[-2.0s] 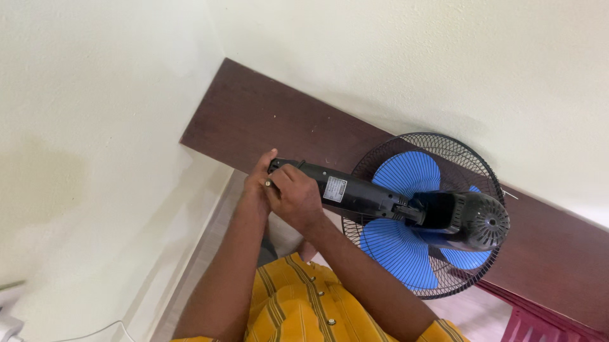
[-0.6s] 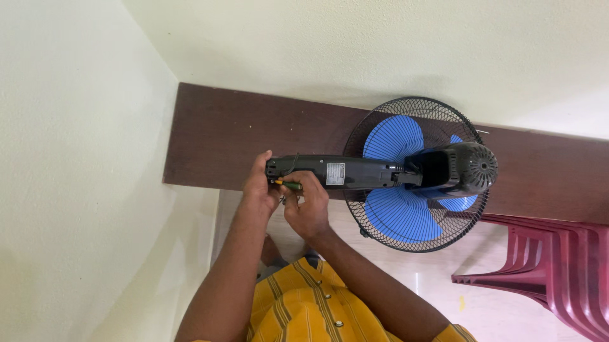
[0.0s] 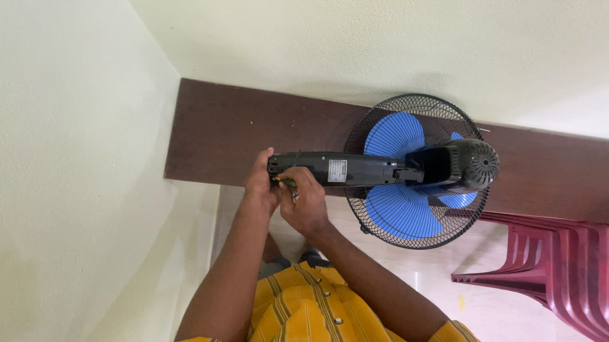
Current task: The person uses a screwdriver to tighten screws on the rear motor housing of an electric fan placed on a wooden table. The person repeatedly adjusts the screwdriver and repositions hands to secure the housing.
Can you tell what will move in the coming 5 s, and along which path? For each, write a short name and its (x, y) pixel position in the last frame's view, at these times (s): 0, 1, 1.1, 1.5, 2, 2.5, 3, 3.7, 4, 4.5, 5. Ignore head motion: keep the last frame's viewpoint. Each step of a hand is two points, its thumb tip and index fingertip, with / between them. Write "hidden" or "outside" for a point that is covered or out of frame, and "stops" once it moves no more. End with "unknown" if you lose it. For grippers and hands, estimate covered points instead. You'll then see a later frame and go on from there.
green and yellow screwdriver: (285, 181) (283, 182) (286, 179) (283, 171) (288, 176) (341, 163) (340, 163) (338, 159) (337, 150) (330, 155) (329, 157)
right hand: (284, 184)/(285, 176) (276, 182)/(283, 177) (275, 178)/(285, 178) (283, 176)/(283, 160) (282, 180)/(289, 175) (338, 161)/(344, 159) (336, 162)/(342, 156) (327, 155)/(336, 159) (327, 151)/(343, 132) (320, 152)/(330, 147) (325, 159)/(330, 141)

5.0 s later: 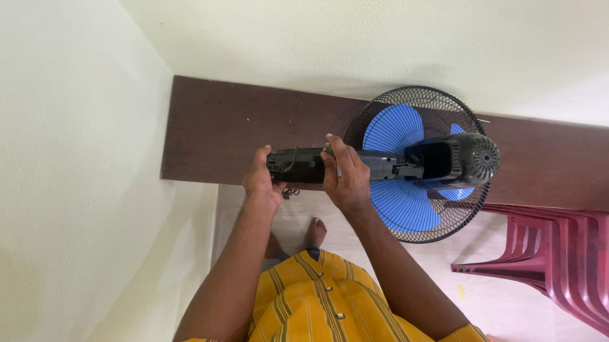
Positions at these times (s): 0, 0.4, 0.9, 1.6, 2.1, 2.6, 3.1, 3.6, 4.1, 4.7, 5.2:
green and yellow screwdriver: (328, 151) (330, 146) (324, 147) (325, 154) (325, 151) (339, 149) (291, 155) (279, 159) (272, 160) (335, 160) (384, 160)
left hand: (267, 147)/(271, 156) (266, 145)/(271, 154) (267, 146)/(271, 155) (267, 146)/(270, 154) (268, 146)/(271, 155) (267, 147)/(271, 155) (267, 146)/(270, 156) (268, 145)/(275, 154) (269, 148)/(274, 153) (271, 147)/(287, 145) (271, 142)/(275, 149)
right hand: (324, 154)/(329, 135) (320, 145)/(335, 145) (322, 144)/(325, 139) (313, 151)/(325, 150) (324, 148)/(323, 135) (323, 145)/(339, 150) (291, 156)/(293, 149) (287, 173)/(280, 154) (278, 166)/(272, 153) (279, 156)/(281, 157) (386, 155)/(384, 152)

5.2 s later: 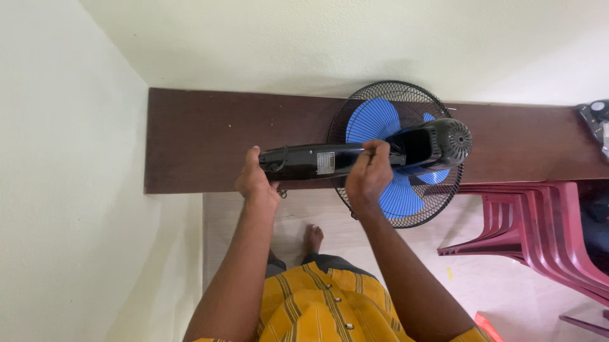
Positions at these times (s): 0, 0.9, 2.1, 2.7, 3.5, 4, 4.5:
green and yellow screwdriver: (368, 153) hidden (388, 157) (386, 150) (377, 157) (369, 158) (399, 172)
left hand: (255, 148)/(260, 154) (232, 180)/(255, 166) (350, 154)/(347, 156) (349, 149)/(347, 156) (360, 146)/(366, 154) (357, 147)/(360, 156) (358, 148)/(354, 155)
right hand: (370, 148)/(367, 145) (354, 177)/(362, 144) (395, 144)/(384, 152) (388, 149)/(388, 142) (376, 156)/(381, 147) (359, 155)/(376, 164) (397, 169)/(399, 167)

